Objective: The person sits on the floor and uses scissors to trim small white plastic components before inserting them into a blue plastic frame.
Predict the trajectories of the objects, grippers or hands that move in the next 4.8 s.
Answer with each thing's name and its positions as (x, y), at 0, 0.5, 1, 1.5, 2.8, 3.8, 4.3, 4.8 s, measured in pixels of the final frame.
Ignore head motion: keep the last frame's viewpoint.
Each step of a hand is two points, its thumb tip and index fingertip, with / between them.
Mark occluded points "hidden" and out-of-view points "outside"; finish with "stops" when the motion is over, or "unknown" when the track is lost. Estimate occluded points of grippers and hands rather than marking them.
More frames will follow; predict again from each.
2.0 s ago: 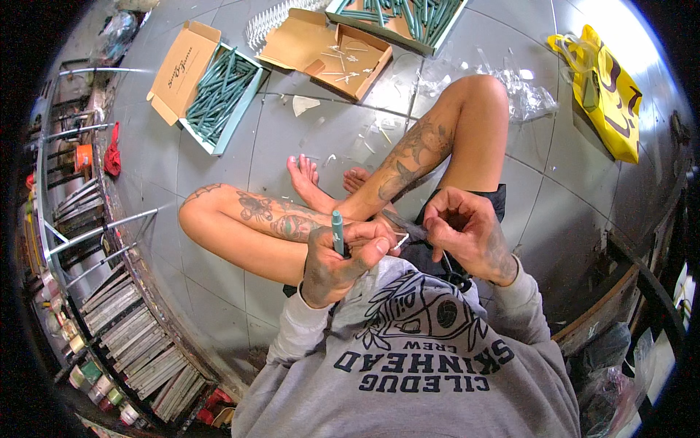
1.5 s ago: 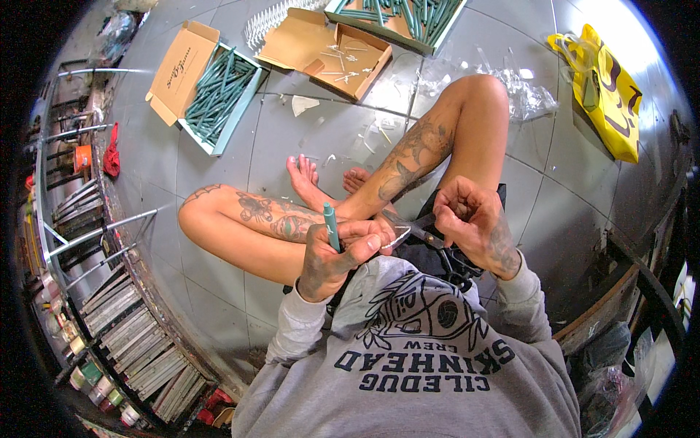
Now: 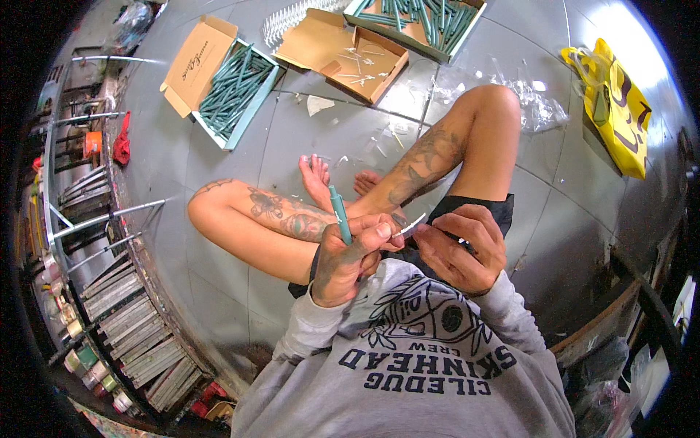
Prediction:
teal pen: (340, 216) (382, 229) (369, 269) (370, 268) (371, 265) (372, 266) (371, 264) (369, 261)
thin white plastic strip: (410, 226) (446, 222) (404, 289) (392, 293) (390, 286) (393, 286) (391, 282) hidden
left hand: (381, 224)/(393, 235) (379, 220)/(396, 221) (371, 266)/(371, 255) (360, 255)/(369, 259) (363, 259)/(371, 259) (375, 269)/(375, 256) stops
right hand: (425, 243)/(430, 231) (455, 221)/(454, 222) (413, 289)/(413, 290) (398, 290)/(398, 288) (396, 280)/(396, 283) (397, 277)/(397, 281) (396, 276)/(396, 279) (382, 274)/(386, 273)

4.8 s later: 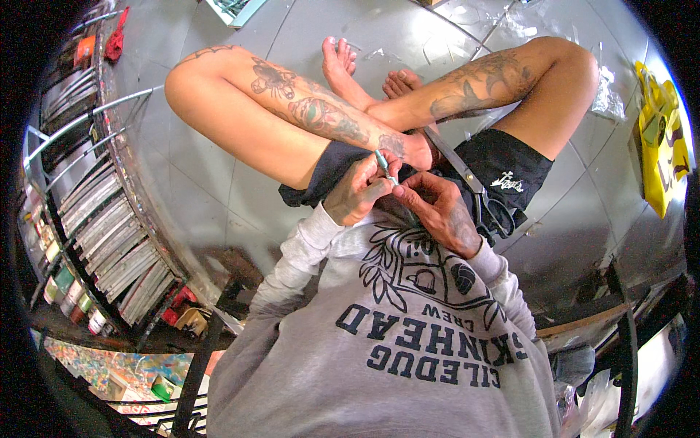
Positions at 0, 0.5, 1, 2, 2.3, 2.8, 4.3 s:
teal pen: (388, 174) (400, 187) (410, 187) (417, 186) (417, 187) (413, 169) (399, 167)
left hand: (396, 186)/(395, 173) (404, 190)/(395, 175) (408, 177)/(408, 167) (413, 156)/(416, 167) (411, 157)/(419, 167) (415, 154)/(416, 155) (364, 115)/(373, 135)
right hand: (401, 194)/(404, 195) (415, 218)/(412, 208) (424, 220)/(417, 210) (418, 207)/(419, 198) (419, 209)/(422, 209) (418, 189)/(429, 179) (432, 197)/(432, 204)

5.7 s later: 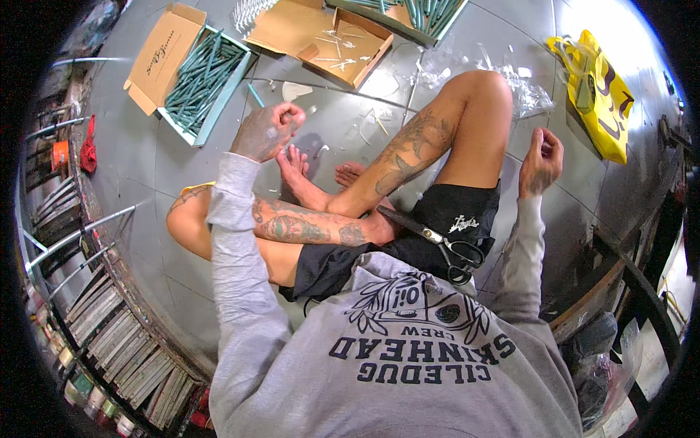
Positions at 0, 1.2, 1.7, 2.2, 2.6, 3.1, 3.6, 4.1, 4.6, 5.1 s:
large black scissors: (433, 237) (433, 237) (433, 237) (433, 237) (433, 237) (444, 244) (464, 251) (501, 189) (509, 179) (532, 187)
thin translucent white plastic strip: hidden hidden hidden hidden hidden hidden (391, 190) (390, 226) (409, 226) (428, 234)
left hand: (296, 120)/(288, 118) (298, 98)/(295, 91) (409, 205)/(410, 200) (399, 186)/(395, 181) (405, 184)/(403, 179) (401, 179)/(397, 174) (404, 197)/(398, 184) (402, 235)/(353, 175) (381, 235)/(382, 192) (417, 250)/(420, 244)
right hand: (533, 129)/(537, 131) (412, 179)/(412, 173) (464, 210)/(460, 212) (438, 189)/(441, 188) (438, 219)/(440, 205) (457, 270)/(461, 244) (475, 290)/(480, 252) (454, 244)/(474, 196) (441, 231)/(464, 190) (445, 264)/(476, 203)

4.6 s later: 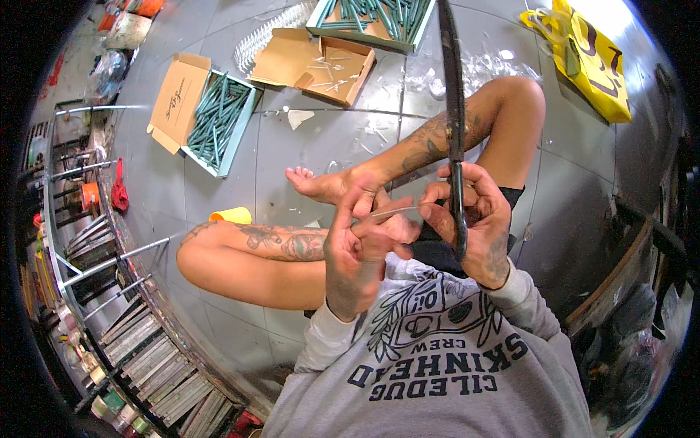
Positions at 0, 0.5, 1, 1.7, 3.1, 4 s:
large black scissors: (456, 137) (439, 135) (397, 230) (405, 232) (414, 232) (428, 222)
thin translucent white plastic strip: (395, 210) (410, 214) (391, 201) (396, 206) (401, 206) (396, 203)
left hand: (364, 218)/(370, 186) (399, 228)/(407, 225) (377, 213)/(391, 208) (379, 219)/(390, 212) (384, 223)/(398, 213) (381, 218)/(397, 215)
right hand: (426, 211)/(444, 169) (437, 244)/(459, 180) (452, 329)/(439, 249) (454, 322)/(446, 255) (457, 320)/(448, 249) (453, 307)/(455, 249)

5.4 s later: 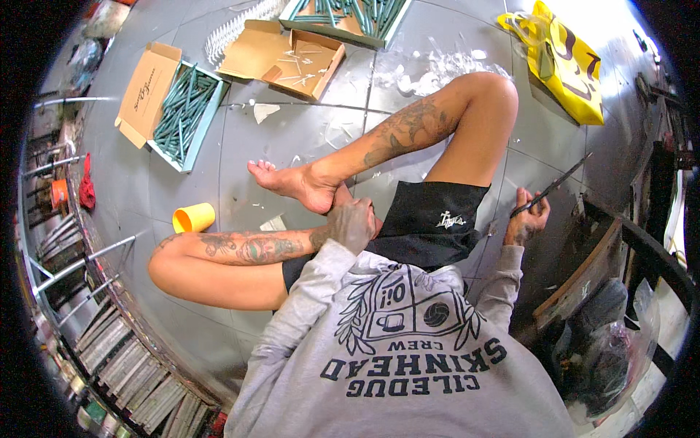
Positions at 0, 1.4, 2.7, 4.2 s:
large black scissors: (544, 193) (536, 231) stops
left hand: (368, 208)/(364, 207) (367, 174)/(361, 171) (375, 203)/(371, 194) (377, 261)/(360, 259)
right hand: (518, 191)/(535, 192) (499, 231)/(513, 221) (584, 237)/(596, 233) (354, 180)/(357, 178)

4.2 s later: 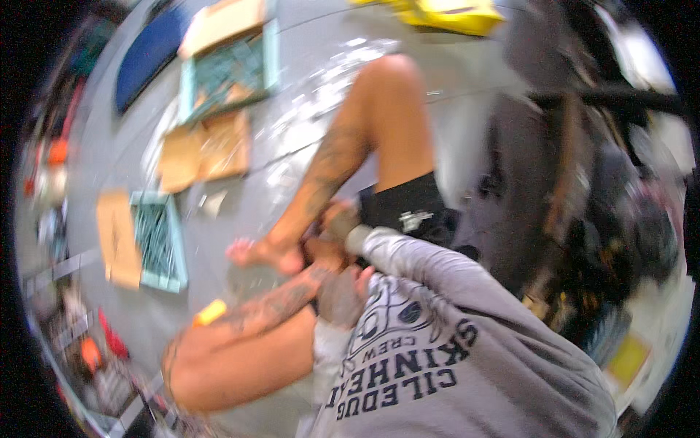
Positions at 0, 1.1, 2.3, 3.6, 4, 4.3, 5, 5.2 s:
bunch of small white plastic pieces: hidden hidden (466, 182) (358, 245) (367, 236) (419, 202) hidden hidden
left hand: (369, 273)/(356, 280) (547, 137)/(548, 159) (467, 162)/(472, 173) (369, 223)/(375, 224) (378, 208)/(380, 220) (428, 179)/(432, 186) (415, 137)/(429, 163) (421, 185)/(408, 189)
right hand: (319, 217)/(321, 213) (549, 157)/(572, 159) (488, 192)/(494, 176) (572, 220)/(576, 219) (572, 212)/(582, 218) (545, 204)/(558, 207) (470, 181)/(461, 161) (409, 167)/(370, 157)

